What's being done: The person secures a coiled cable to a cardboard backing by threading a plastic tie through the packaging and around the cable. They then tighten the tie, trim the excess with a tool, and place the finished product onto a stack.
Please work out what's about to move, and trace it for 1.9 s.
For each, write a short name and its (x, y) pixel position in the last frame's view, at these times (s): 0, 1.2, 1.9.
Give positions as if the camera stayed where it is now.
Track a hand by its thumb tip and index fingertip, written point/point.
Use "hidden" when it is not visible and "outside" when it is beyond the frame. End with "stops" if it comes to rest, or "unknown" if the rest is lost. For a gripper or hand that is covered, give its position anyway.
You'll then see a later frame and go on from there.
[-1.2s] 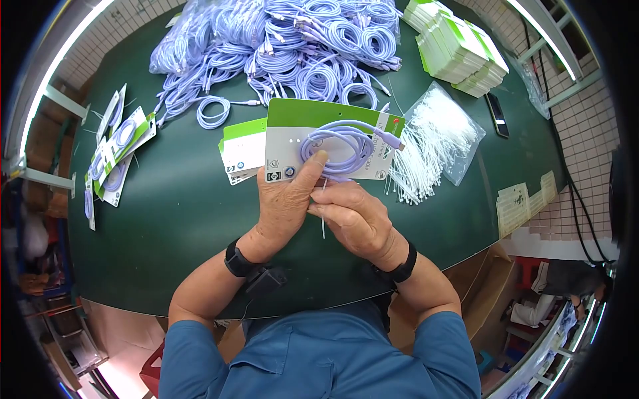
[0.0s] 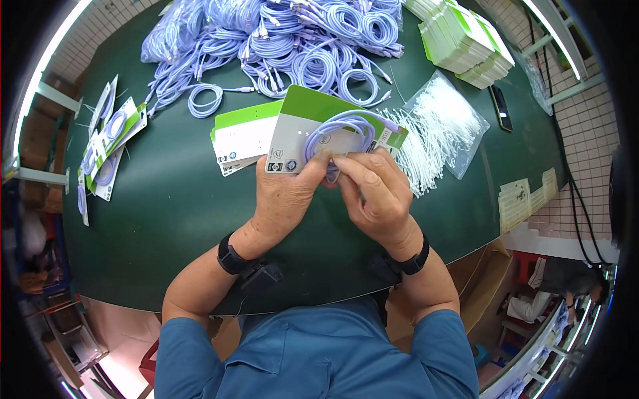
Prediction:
white plastic tie: (332, 164) (334, 189) (339, 192)
right hand: (340, 169)/(341, 160) (340, 209)/(335, 199) (350, 188)/(350, 189)

